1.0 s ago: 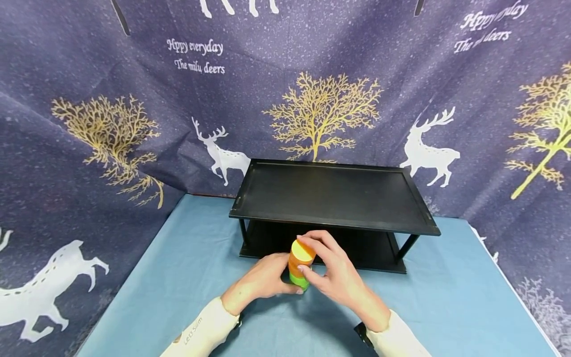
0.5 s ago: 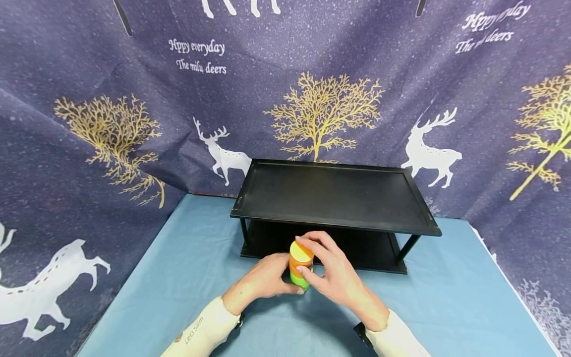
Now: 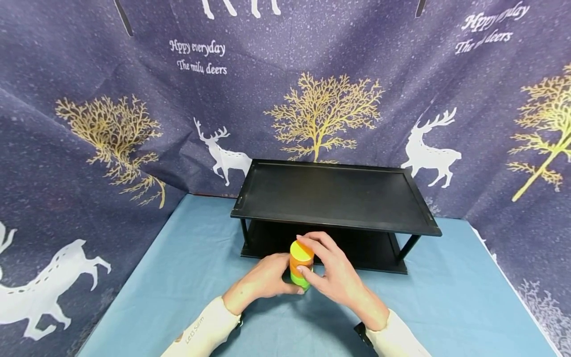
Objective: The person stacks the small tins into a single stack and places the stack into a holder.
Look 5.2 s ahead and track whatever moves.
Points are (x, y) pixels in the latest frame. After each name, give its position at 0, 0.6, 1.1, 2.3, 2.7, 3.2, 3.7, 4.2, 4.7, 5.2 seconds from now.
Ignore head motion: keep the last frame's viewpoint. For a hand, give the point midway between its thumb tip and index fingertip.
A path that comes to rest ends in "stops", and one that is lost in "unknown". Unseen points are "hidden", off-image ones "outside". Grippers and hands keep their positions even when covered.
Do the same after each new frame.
right hand: (297, 255) (300, 255) (303, 257) (304, 266) (303, 271) (303, 274) (302, 278) stops

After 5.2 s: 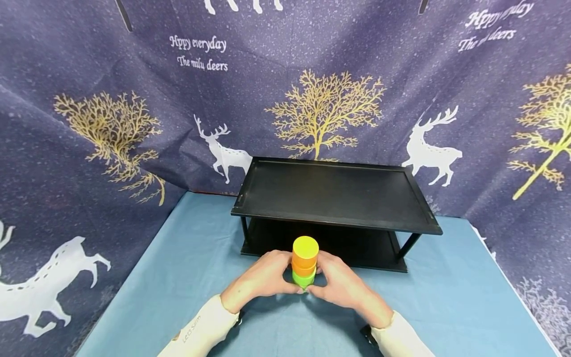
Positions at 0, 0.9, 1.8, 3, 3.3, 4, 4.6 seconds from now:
stack of orange and green tins: (304, 264) (308, 262) (315, 256) (322, 233) (324, 226) (326, 209) (328, 194)
left hand: (303, 281) (307, 283) (312, 279) (317, 259) (317, 253) (320, 236) (322, 219)
right hand: (302, 278) (305, 280) (312, 275) (318, 254) (319, 248) (322, 232) (325, 216)

